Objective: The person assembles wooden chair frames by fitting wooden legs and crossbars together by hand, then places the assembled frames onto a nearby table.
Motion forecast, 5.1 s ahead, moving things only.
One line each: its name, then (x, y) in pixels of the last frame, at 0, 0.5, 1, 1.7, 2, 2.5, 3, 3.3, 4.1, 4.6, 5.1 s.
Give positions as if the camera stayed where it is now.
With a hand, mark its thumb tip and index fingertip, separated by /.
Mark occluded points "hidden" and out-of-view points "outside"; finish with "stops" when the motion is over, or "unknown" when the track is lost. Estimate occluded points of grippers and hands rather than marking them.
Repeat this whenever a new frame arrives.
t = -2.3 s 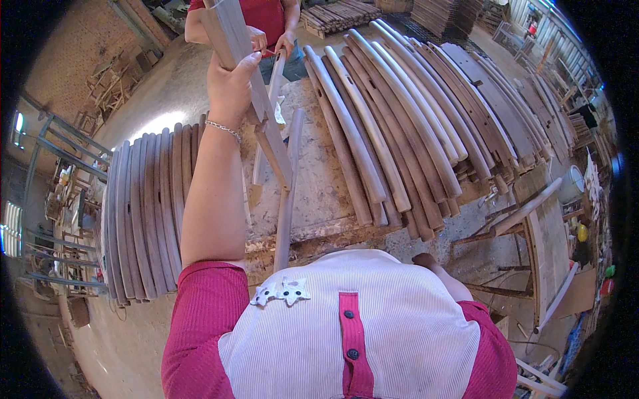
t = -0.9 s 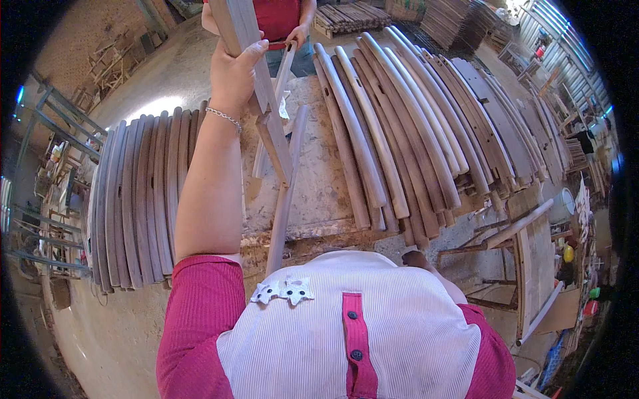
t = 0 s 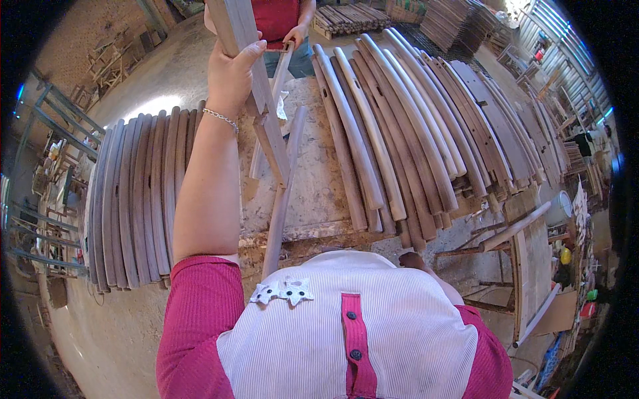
notched wooden crossbar: (265, 116) (263, 116) (267, 117) (264, 108) (253, 102) (252, 103) (361, 45) (349, 116) (356, 121) (342, 136) (378, 143)
curved wooden chair leg: (282, 198) (281, 197) (283, 198) (279, 193) (271, 195) (273, 194) (285, 125) (284, 166) (274, 188) (254, 177) (279, 200)
curved wooden chair leg: (276, 88) (276, 88) (276, 88) (276, 88) (276, 88) (343, 117) (547, 116) (575, 189) (526, 200) (483, 209) (504, 214)
left hand: (262, 44)/(255, 36) (264, 43)/(256, 35) (265, 42)/(258, 35) (270, 47)/(259, 36) (274, 49)/(260, 36) (278, 48)/(263, 34) (388, 74)/(362, 41) (423, 101)/(405, 64) (427, 109)/(411, 74) (276, 167)/(257, 162) (277, 185)/(270, 194)
right hand: (402, 268)/(402, 264) (402, 266)/(403, 265) (403, 270)/(404, 264) (356, 105)/(356, 103) (323, 108)/(332, 109) (348, 126)/(352, 122) (562, 234)/(568, 162) (570, 283)/(588, 212) (537, 271)/(558, 199) (500, 269)/(507, 213) (495, 232)/(508, 182)

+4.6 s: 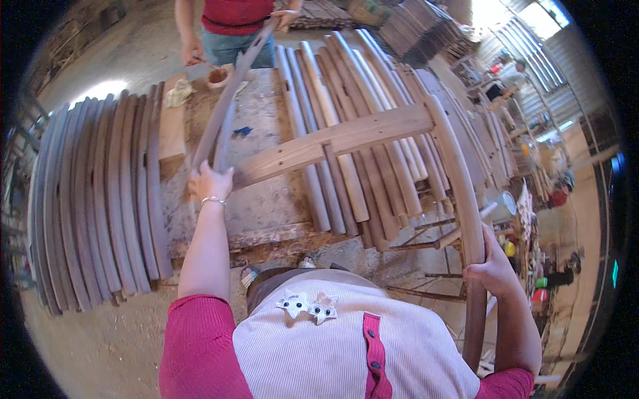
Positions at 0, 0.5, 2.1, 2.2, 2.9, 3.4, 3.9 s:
notched wooden crossbar: (327, 142) (339, 146) (514, 281) (493, 278) (460, 283) (467, 279) (482, 262)
curved wooden chair leg: (217, 182) (260, 211) (536, 242) (538, 249) (522, 249) (536, 262) (476, 217)
curved wooden chair leg: (469, 219) (473, 220) (543, 314) (526, 305) (487, 303) (499, 301) (500, 292)
left hand: (230, 167)/(209, 161) (229, 187)/(220, 197) (504, 204)/(496, 198) (487, 207)/(482, 199) (464, 224)/(463, 213) (451, 273)/(455, 263) (366, 299)/(367, 281)
right hand: (471, 266)/(473, 217) (458, 233)/(469, 188) (547, 319)/(545, 305) (525, 313)/(520, 307) (479, 309)/(481, 314) (492, 292)/(499, 296) (407, 286)/(410, 281)

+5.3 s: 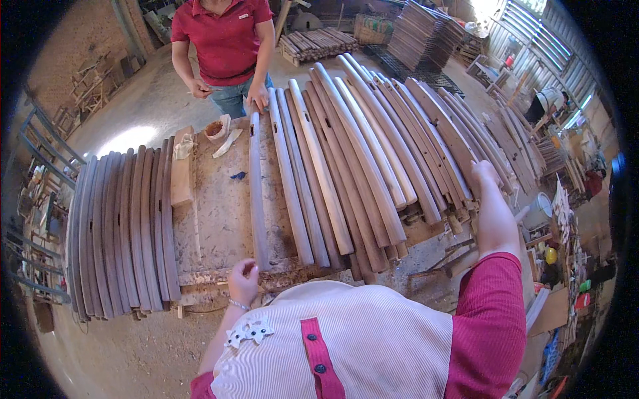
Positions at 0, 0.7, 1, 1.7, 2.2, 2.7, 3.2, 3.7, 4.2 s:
notched wooden crossbar: (451, 130) (486, 157) (422, 108) (261, 136) (220, 140) (205, 154) (208, 146) (199, 141) (208, 146)
curved wooden chair leg: (256, 185) (232, 182) (194, 219) (203, 240) (217, 235) (221, 220) (243, 218) (245, 209) (241, 217)
left hand: (257, 268)/(254, 262) (262, 231)/(247, 218) (229, 291)/(216, 269) (245, 321)/(231, 300) (183, 151)/(172, 128) (205, 88)/(198, 77) (186, 102)/(194, 89) (177, 89)/(182, 83) (192, 85)/(193, 78)
right hand: (473, 160)/(485, 166) (530, 139)/(514, 99) (346, 118)/(364, 90) (241, 177)/(247, 158) (215, 175)/(228, 146) (273, 226)/(277, 200) (299, 263)/(296, 233) (304, 274)/(303, 246) (309, 272)/(306, 251)

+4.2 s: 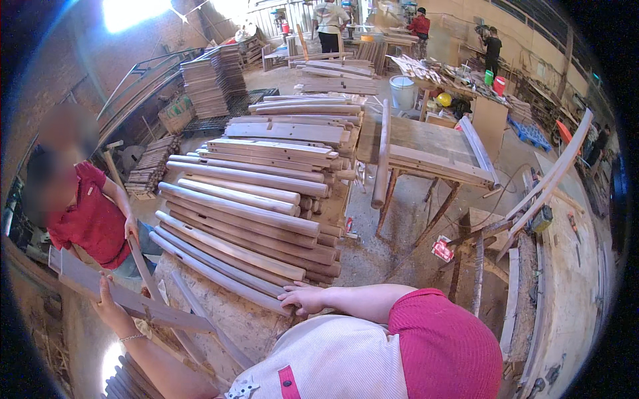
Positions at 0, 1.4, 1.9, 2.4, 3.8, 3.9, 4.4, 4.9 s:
notched wooden crossbar: (148, 309) (154, 306) (153, 305) (156, 305) (129, 314) (126, 310) (116, 294) (120, 301)
curved wooden chair leg: (215, 332) (213, 331) (212, 331) (211, 330) (156, 323) (149, 317) (126, 289) (136, 300)
left hand: (100, 279)/(97, 274) (110, 273)/(105, 271) (110, 275)/(105, 271) (115, 274)/(106, 269) (104, 296)/(98, 291) (104, 296)/(98, 292) (104, 293)/(89, 294) (105, 294)/(96, 291)
right hand: (301, 316)/(283, 306) (301, 313)/(287, 307) (298, 312)/(286, 306) (298, 313)/(286, 305) (274, 314)/(262, 307) (274, 312)/(264, 306) (259, 308)/(256, 304) (253, 301)/(250, 298)

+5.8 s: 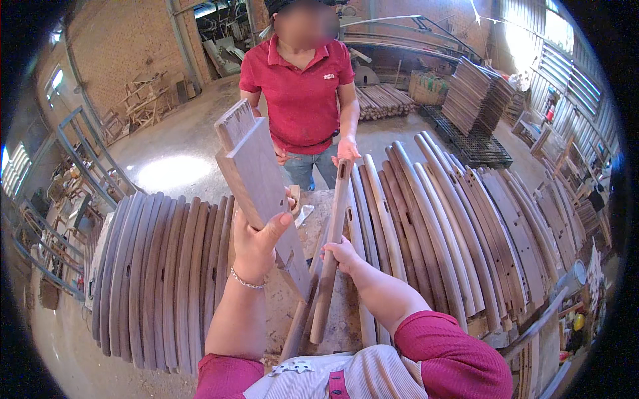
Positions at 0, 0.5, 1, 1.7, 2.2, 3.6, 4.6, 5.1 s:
notched wooden crossbar: (285, 249) (280, 216) (367, 280) (414, 307) (405, 304) (392, 300) (394, 384) hidden
curved wooden chair leg: (304, 304) (300, 304) (314, 284) (313, 297) (307, 305) (296, 305) (241, 345) outside
curved wooden chair leg: (332, 249) (455, 202) (522, 312) (537, 372) (524, 381) (493, 377) (492, 389) hidden
left hand: (291, 215)/(278, 190) (339, 222)/(316, 183) (436, 256)/(425, 208) (463, 284)/(464, 245) (465, 282)/(466, 245) (297, 284)/(293, 289) (227, 307)/(242, 302) (100, 289)/(175, 262)
right hand: (324, 245)/(327, 239) (448, 219)/(448, 192) (515, 345)/(535, 287) outside/(558, 345) (513, 394)/(551, 342) (488, 366)/(513, 318) (476, 395)/(505, 354) unknown

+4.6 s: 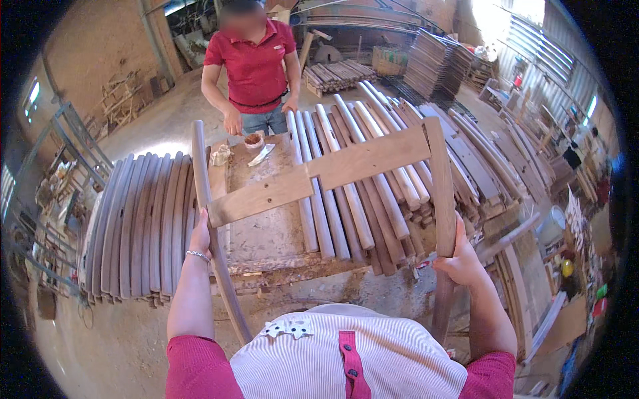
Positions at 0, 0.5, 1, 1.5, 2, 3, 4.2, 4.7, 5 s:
notched wooden crossbar: (313, 178) (416, 98) (580, 287) (537, 289) (516, 309) (536, 296) (528, 284) stops
curved wooden chair leg: (213, 234) (177, 187) (397, 133) (493, 205) (493, 232) (515, 226) stops
curved wooden chair leg: (446, 234) (530, 325) hidden (578, 316) (547, 337) (554, 313) stops
left hand: (203, 208)/(216, 214) (142, 99)/(181, 98) (508, 135)/(490, 150) (508, 201)/(499, 204) (506, 233)/(497, 230) (487, 303)/(495, 289) (290, 354)/(281, 334) (259, 307)/(248, 291) (243, 292)/(235, 276)

